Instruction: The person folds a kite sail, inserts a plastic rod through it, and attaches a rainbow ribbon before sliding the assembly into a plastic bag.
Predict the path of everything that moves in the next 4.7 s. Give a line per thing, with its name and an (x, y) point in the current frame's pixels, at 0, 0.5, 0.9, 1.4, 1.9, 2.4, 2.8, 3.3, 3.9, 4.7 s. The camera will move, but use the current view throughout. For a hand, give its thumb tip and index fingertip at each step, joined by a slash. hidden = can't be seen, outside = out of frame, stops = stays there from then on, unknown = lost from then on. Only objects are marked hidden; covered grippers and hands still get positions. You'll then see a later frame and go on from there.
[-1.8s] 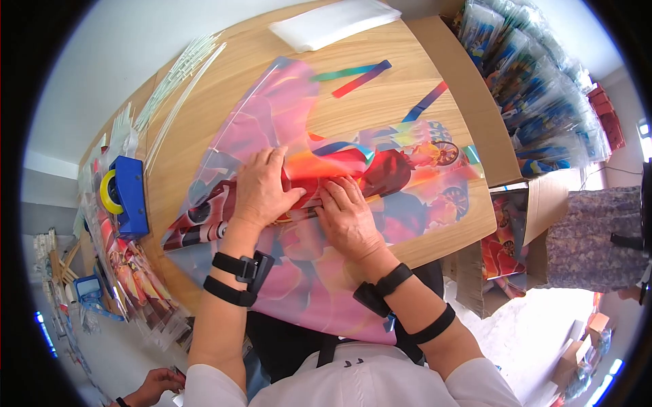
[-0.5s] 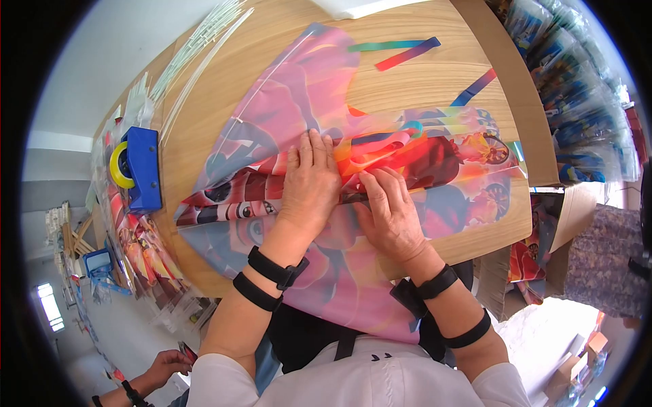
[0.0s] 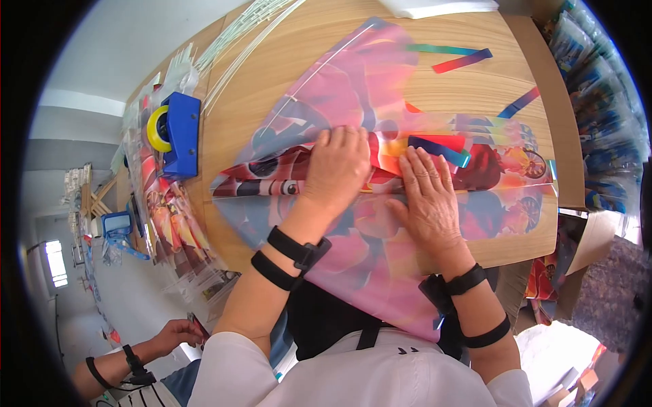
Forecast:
folded red cartoon kite: (379, 167) (366, 169) (361, 168) (373, 168) (379, 170) (398, 173) (392, 165) (382, 164) stops
left hand: (359, 155)/(359, 129) (266, 157)/(266, 155) (316, 177)/(303, 140) (357, 181)/(332, 132) (426, 182)/(411, 136) (439, 188)/(422, 141) stops
right hand: (390, 201)/(405, 156) (394, 197)/(409, 157) (393, 197)/(410, 159) (393, 197)/(411, 158) (398, 196)/(409, 158) (503, 186)/(501, 187) (484, 170)/(492, 167) (472, 173)/(485, 168) (472, 174)/(479, 172) (475, 173)/(493, 155)

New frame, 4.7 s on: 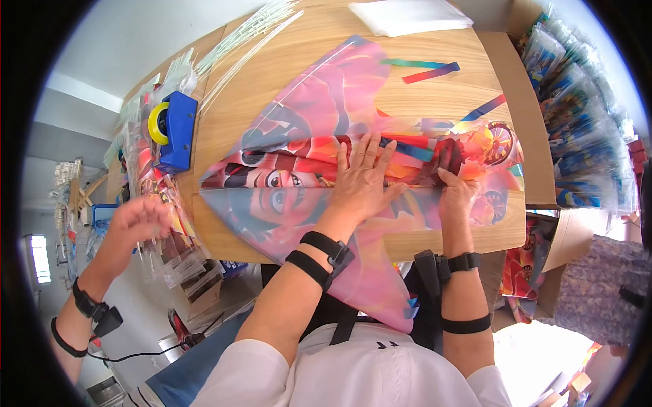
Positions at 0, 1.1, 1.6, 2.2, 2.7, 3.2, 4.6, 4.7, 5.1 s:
folded red cartoon kite: (357, 161) (352, 159) (330, 164) (345, 162) (353, 159) (353, 164) (333, 163) stops
right hand: (439, 168)/(455, 153) (447, 165)/(455, 153) (416, 169)/(429, 136) (439, 151)/(448, 146) (446, 162)/(454, 157) (449, 166)/(464, 161) (434, 169)/(436, 141) (426, 173)/(426, 142) (408, 183)/(402, 150)

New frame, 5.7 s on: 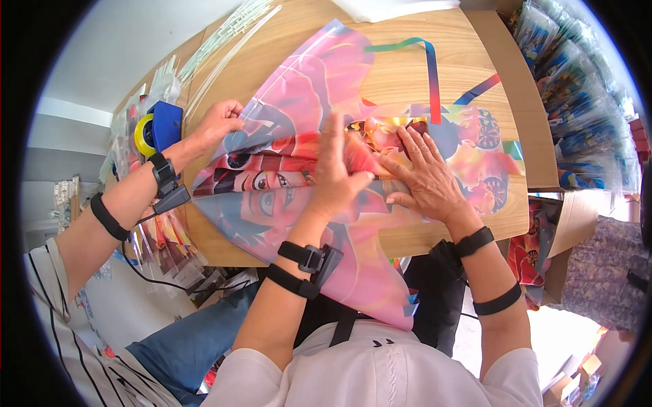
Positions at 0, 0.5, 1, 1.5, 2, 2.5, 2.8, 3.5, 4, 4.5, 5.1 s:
folded red cartoon kite: (311, 160) (309, 159) (308, 162) (311, 160) (353, 150) (303, 155) (307, 146) (305, 145) (291, 155) (246, 196) (259, 223)
clear plastic bag: hidden hidden hidden hidden hidden outside outside outside outside (365, 99) (443, 73)
left hand: (374, 169)/(339, 111) (376, 204)/(366, 164) (380, 209)/(364, 167) (380, 210)/(365, 169) (359, 205)/(356, 190) (291, 226)/(295, 212) (289, 224)/(292, 211) (289, 223)/(292, 210) (286, 216)/(293, 207) (253, 249)/(250, 236) (252, 292)/(250, 273)
right hand: (382, 201)/(380, 154) (382, 204)/(377, 156) (377, 127)/(370, 106) (378, 161)/(370, 141) (362, 203)/(364, 190) (361, 6)/(369, 6) (358, 5)/(355, 4) (339, 4)/(337, 5) outside (452, 141)/(448, 129) (478, 89)/(468, 89)

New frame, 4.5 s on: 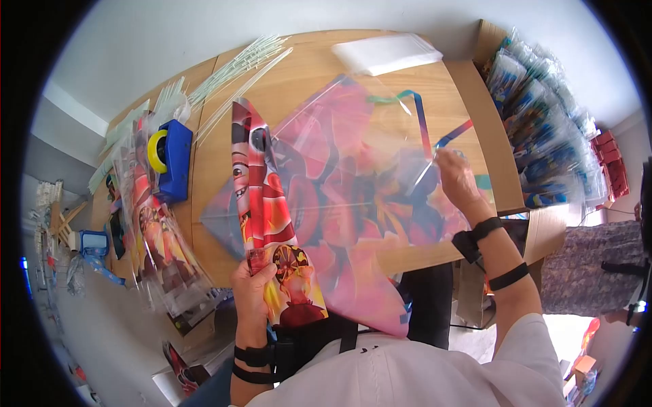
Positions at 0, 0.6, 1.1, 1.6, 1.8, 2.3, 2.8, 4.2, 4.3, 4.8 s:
folded red cartoon kite: (268, 219) (277, 243) (312, 275) (333, 309) (339, 307) (341, 300) (340, 299) (394, 170) (394, 169) (393, 187)
clear plastic bag: (367, 142) (428, 122) (443, 145) (445, 165) (448, 164) (454, 165) (452, 168) (418, 136) (419, 132) (411, 148)
left hand: (273, 266)/(269, 254) (270, 306)/(267, 289) (275, 340)/(277, 325) (281, 356)/(287, 342) (290, 357)/(295, 343) (290, 358)/(295, 342) (293, 354)/(299, 340) (383, 200)/(381, 195) (385, 199)/(383, 195) (375, 244)/(370, 238)
right hand: (434, 177)/(432, 167) (455, 134)/(448, 135) (420, 205)/(426, 195) (437, 224)/(439, 220) (435, 222)/(438, 222) (436, 218)/(437, 218) (431, 219)/(435, 218) (396, 200)/(398, 195) (394, 199)/(397, 195) (407, 191)/(409, 190)

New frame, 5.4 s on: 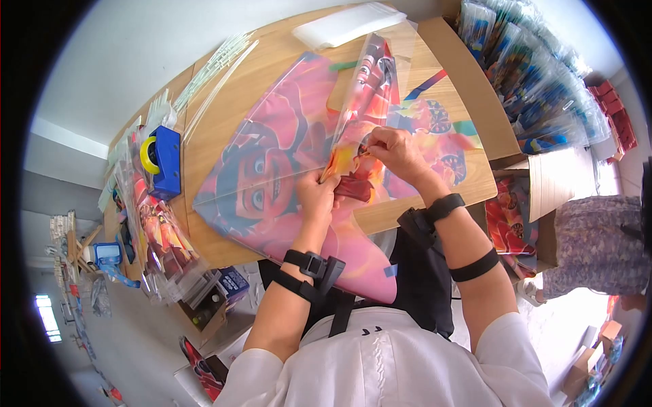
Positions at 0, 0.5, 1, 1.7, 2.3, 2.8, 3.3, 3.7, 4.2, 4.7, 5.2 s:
folded red cartoon kite: (365, 120) (373, 111) (381, 92) (378, 110) (378, 104) (380, 95) (381, 104) (381, 104) (381, 100) (374, 113) (116, 169)
clear plastic bag: (371, 102) (378, 100) (384, 86) (379, 113) (379, 109) (381, 98) (382, 110) (382, 110) (382, 105) (375, 119) (121, 176)
left hand: (338, 174)/(338, 175) (366, 196)/(370, 173) (382, 161)/(387, 135) (382, 193)/(383, 161) (371, 192)/(370, 175) (373, 151)/(364, 119) (257, 112)/(235, 119) (262, 146)/(255, 150) (354, 143)/(337, 141) (361, 164)/(361, 152) (134, 222)/(130, 211)
right hand: (373, 148)/(373, 145) (374, 150)/(379, 149) (376, 155)/(377, 153) (384, 156)/(386, 134) (374, 166)/(377, 137) (385, 152)/(395, 123) (476, 97)/(487, 102) (518, 172)/(510, 167) (396, 150)/(404, 159) (389, 151)/(382, 145) (343, 167)/(338, 167)

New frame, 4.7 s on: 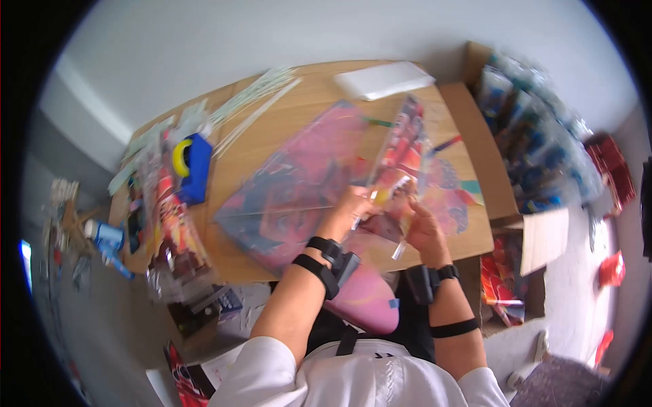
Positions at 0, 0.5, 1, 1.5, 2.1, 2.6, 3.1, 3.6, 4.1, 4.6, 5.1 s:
folded red cartoon kite: (397, 168) (150, 158) (149, 202) (154, 205) stops
clear plastic bag: (397, 173) (154, 167) (150, 209) (155, 212) stops
flat pink cartoon kite with rainbow ribbons: (326, 198) (326, 198) (326, 198) (341, 208) (341, 207) (346, 205) (346, 200) (332, 209) (329, 204) stops
thin white plastic rod: hidden hidden hidden hidden hidden hidden hidden hidden (259, 115) (272, 199) (292, 205)
left hand: (382, 210)/(383, 200) (159, 214)/(156, 203) (151, 246)/(148, 243) (151, 217)/(140, 211) (241, 205)/(230, 196) (243, 202)/(240, 203) (245, 205)/(236, 207) (236, 216)/(229, 211) (228, 149)/(227, 148) (242, 209)/(246, 207) (247, 218)/(245, 217)
right hand: (407, 202)/(402, 197) (368, 210)/(362, 210) (373, 222)/(370, 222) (375, 222)/(372, 221) (374, 235)/(374, 228) (372, 231)/(377, 213) (347, 256)/(351, 217) (331, 237)/(333, 203) (329, 236)/(330, 202) (328, 244)/(322, 215) (328, 232)/(323, 201)

